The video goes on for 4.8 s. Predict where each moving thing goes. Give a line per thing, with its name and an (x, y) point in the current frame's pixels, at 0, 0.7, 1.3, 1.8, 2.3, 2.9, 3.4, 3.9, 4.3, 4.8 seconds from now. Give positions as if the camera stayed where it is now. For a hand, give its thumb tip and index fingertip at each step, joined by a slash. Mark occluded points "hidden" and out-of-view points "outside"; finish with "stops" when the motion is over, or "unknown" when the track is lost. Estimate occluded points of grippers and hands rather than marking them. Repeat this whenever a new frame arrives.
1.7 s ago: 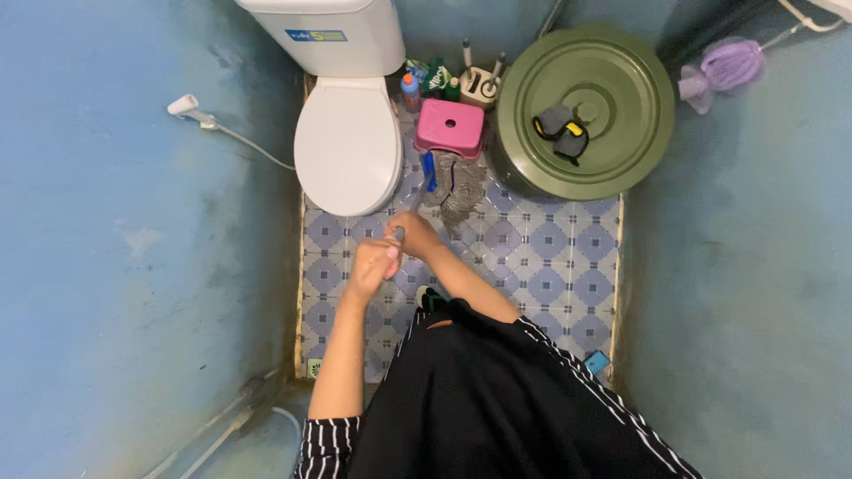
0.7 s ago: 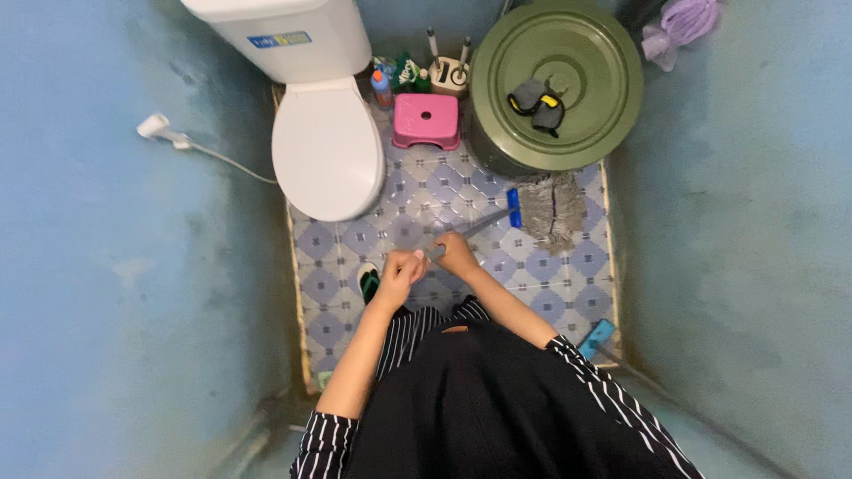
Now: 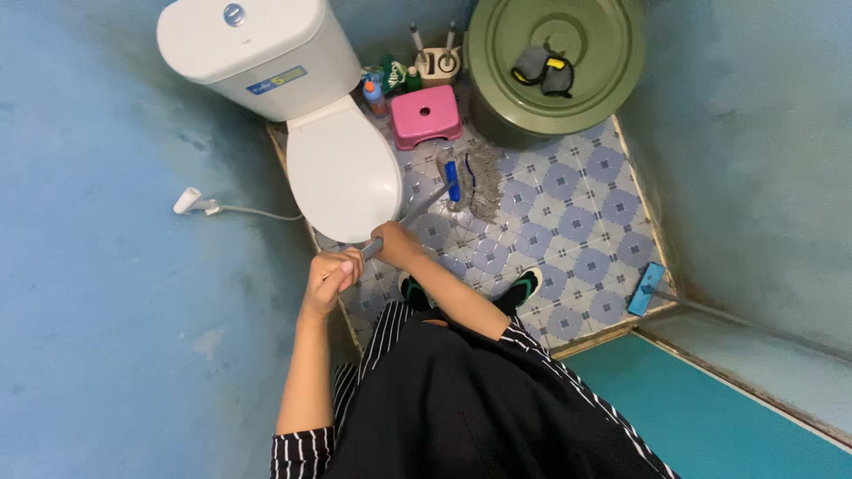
string mop with gray handle and blue clamp: (451, 182) (635, 168) (562, 195) (480, 218) (583, 221) (658, 219) (515, 226) (538, 230) (636, 207) (603, 199)
left hand: (349, 265)/(336, 286) (539, 227)/(526, 247) (450, 251)/(436, 275) (345, 272)/(331, 292) (438, 252)/(427, 273) (561, 252)/(539, 268) (428, 260)/(400, 275) (418, 255)/(402, 269) (535, 265)/(527, 271) (516, 244)/(503, 258)
right hand: (370, 247)/(376, 244) (541, 230)/(545, 219) (466, 253)/(464, 237) (380, 265)/(384, 254) (461, 260)/(455, 248) (559, 255)/(560, 240) (424, 250)/(426, 244) (440, 255)/(437, 241) (550, 250)/(546, 241) (504, 239)/(511, 229)

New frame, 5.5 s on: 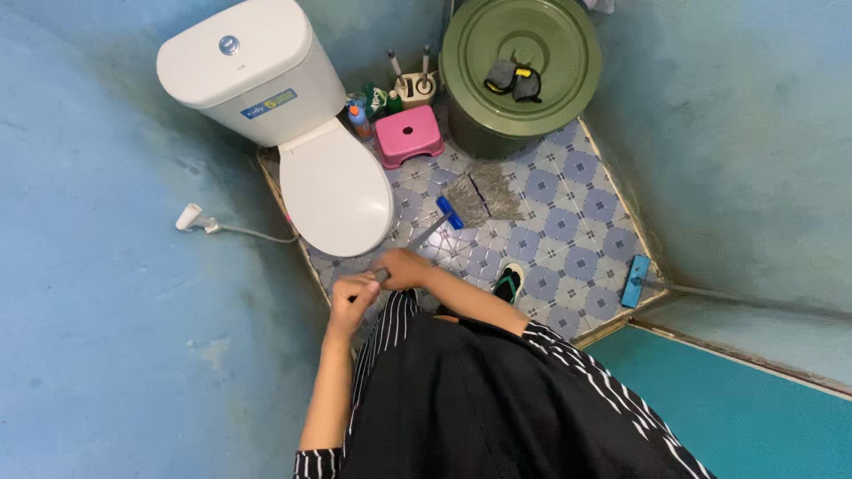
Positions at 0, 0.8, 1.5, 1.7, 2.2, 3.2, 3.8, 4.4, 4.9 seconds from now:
string mop with gray handle and blue clamp: (449, 213) (604, 150) (480, 190) (432, 212) (492, 191) (647, 173) (649, 116) (686, 96) (717, 160)
left hand: (373, 285)/(366, 303) (538, 232)/(522, 246) (402, 261)/(387, 287) (386, 279)/(364, 300) (415, 272)/(408, 292) (659, 145)/(630, 169) (661, 171)/(651, 174) (680, 118)/(657, 107) (651, 115)/(633, 117)
right hand: (375, 283)/(377, 277) (526, 232)/(521, 223) (398, 265)/(403, 262) (376, 280)/(372, 270) (414, 275)/(414, 268) (583, 180)/(584, 176) (590, 154)/(594, 157) (612, 124)/(608, 139) (606, 143)/(607, 155)

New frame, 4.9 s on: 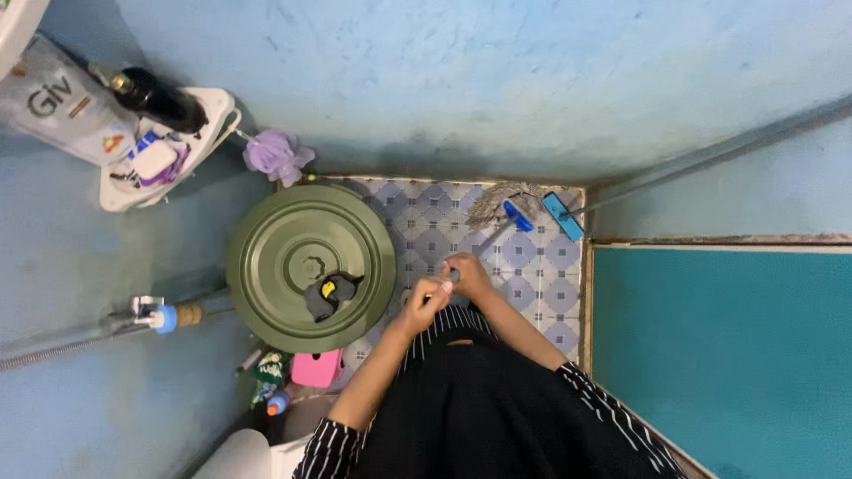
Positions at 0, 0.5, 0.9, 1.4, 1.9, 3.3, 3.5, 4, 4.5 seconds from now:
string mop with gray handle and blue clamp: (516, 217) (454, 221) (528, 297) (580, 443) outside outside outside outside (642, 369)
left hand: (447, 288)/(439, 296) (474, 321)/(448, 314) (501, 376)/(484, 362) (560, 437)/(533, 427) (579, 469)/(555, 458) outside outside (612, 464)/(573, 466) (614, 420)/(596, 401)
right hand: (440, 270)/(451, 272) (424, 276)/(440, 282) (471, 320)/(475, 325) (522, 391)/(525, 388) (536, 419)/(542, 418) (567, 467)/(565, 467) (557, 478)/(558, 478) (542, 423)/(543, 427) (561, 347)/(562, 338)

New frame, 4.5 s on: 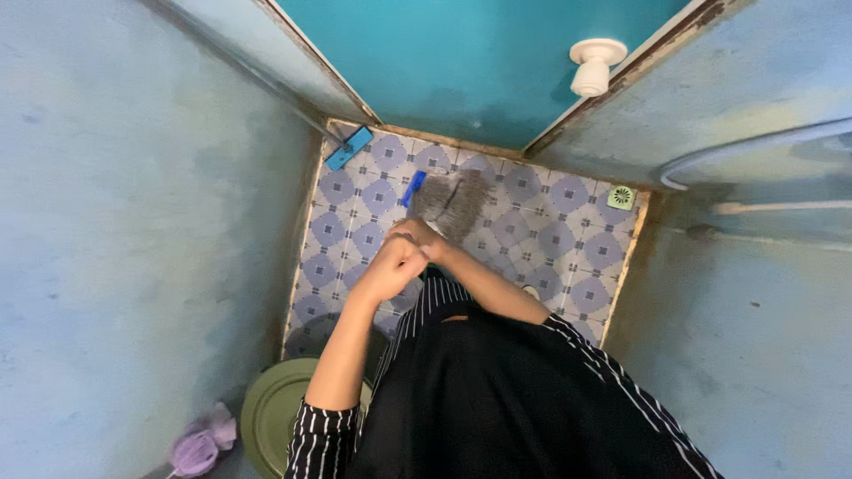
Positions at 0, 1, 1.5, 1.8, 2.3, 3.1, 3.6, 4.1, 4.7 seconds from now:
string mop with gray handle and blue clamp: (414, 189) (622, 247) (607, 246) (491, 241) (311, 217) (480, 261) (610, 284) (568, 270) (458, 252)
left hand: (426, 258)/(406, 271) (548, 320)/(518, 320) (502, 282)/(492, 310) (416, 292)/(406, 324) (402, 285)/(391, 307) (494, 360)/(463, 354) (527, 310)/(504, 314) (414, 276)/(418, 285) (287, 277)/(289, 306)
right hand: (394, 254)/(391, 246) (515, 284)/(526, 282) (502, 285)/(509, 281) (419, 294)/(428, 293) (353, 283)/(362, 278) (454, 318)/(461, 311) (520, 297)/(524, 293) (445, 283)/(445, 269) (350, 281)/(350, 274)

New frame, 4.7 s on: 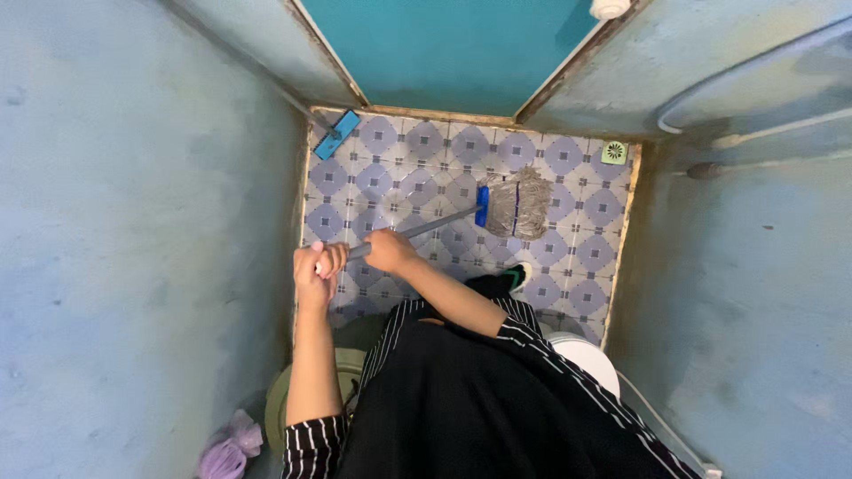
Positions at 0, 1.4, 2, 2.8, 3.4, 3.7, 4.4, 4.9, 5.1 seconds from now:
string mop with gray handle and blue clamp: (481, 206) (484, 193) (416, 185) (630, 159) (523, 183) (423, 189) (543, 201) (611, 206) (584, 208)
left hand: (316, 244)/(320, 276) (310, 222)/(305, 250) (222, 234)/(227, 265) (510, 201)/(494, 223) (350, 201)/(339, 223) (270, 197)/(258, 218) (397, 189)/(381, 208) (492, 205)/(472, 215) (444, 193)/(429, 209)
right hand: (368, 254)/(367, 248) (356, 239)/(357, 228) (300, 247)/(304, 244) (517, 211)/(516, 205) (387, 217)/(392, 207) (318, 213)/(325, 204) (421, 214)/(421, 203) (499, 219)/(505, 209) (460, 214)/(467, 201)

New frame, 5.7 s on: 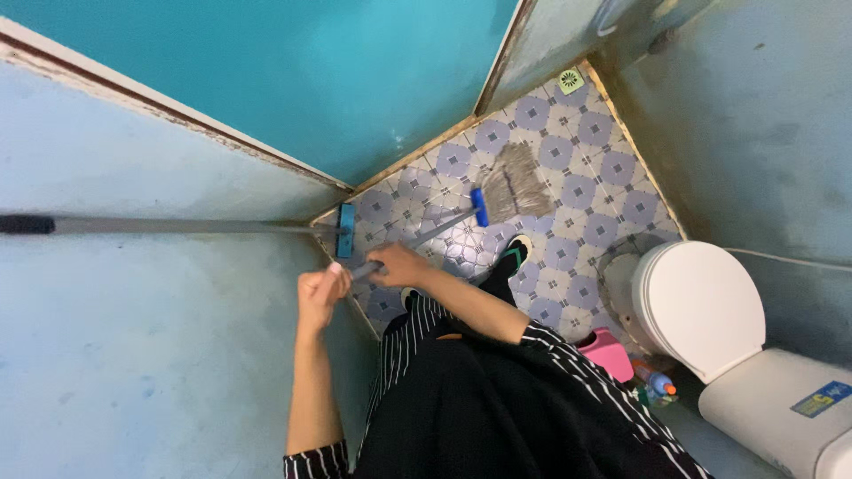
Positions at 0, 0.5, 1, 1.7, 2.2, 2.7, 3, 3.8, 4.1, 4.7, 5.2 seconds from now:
string mop with gray handle and blue clamp: (478, 208) (549, 181) (672, 138) (590, 173) (579, 208) (708, 215) (731, 220) (570, 252) (557, 281) (623, 318) (588, 351)
left hand: (337, 265)/(332, 297) (402, 240)/(394, 267) (558, 191)/(541, 212) (412, 201)/(404, 225) (436, 210)/(416, 231) (573, 210)/(553, 226) (597, 203)/(574, 218) (493, 174)/(469, 184) (525, 228)/(496, 222) (574, 276)/(544, 268) (585, 333)/(561, 310)
right hand: (373, 279)/(374, 268) (428, 251)/(424, 238) (556, 207)/(552, 197) (437, 224)/(444, 215) (442, 224)/(448, 223) (563, 225)/(564, 221) (574, 225)/(578, 221) (472, 194)/(478, 191) (500, 221)/(505, 223) (546, 260)/(542, 266) (554, 289)/(548, 296)

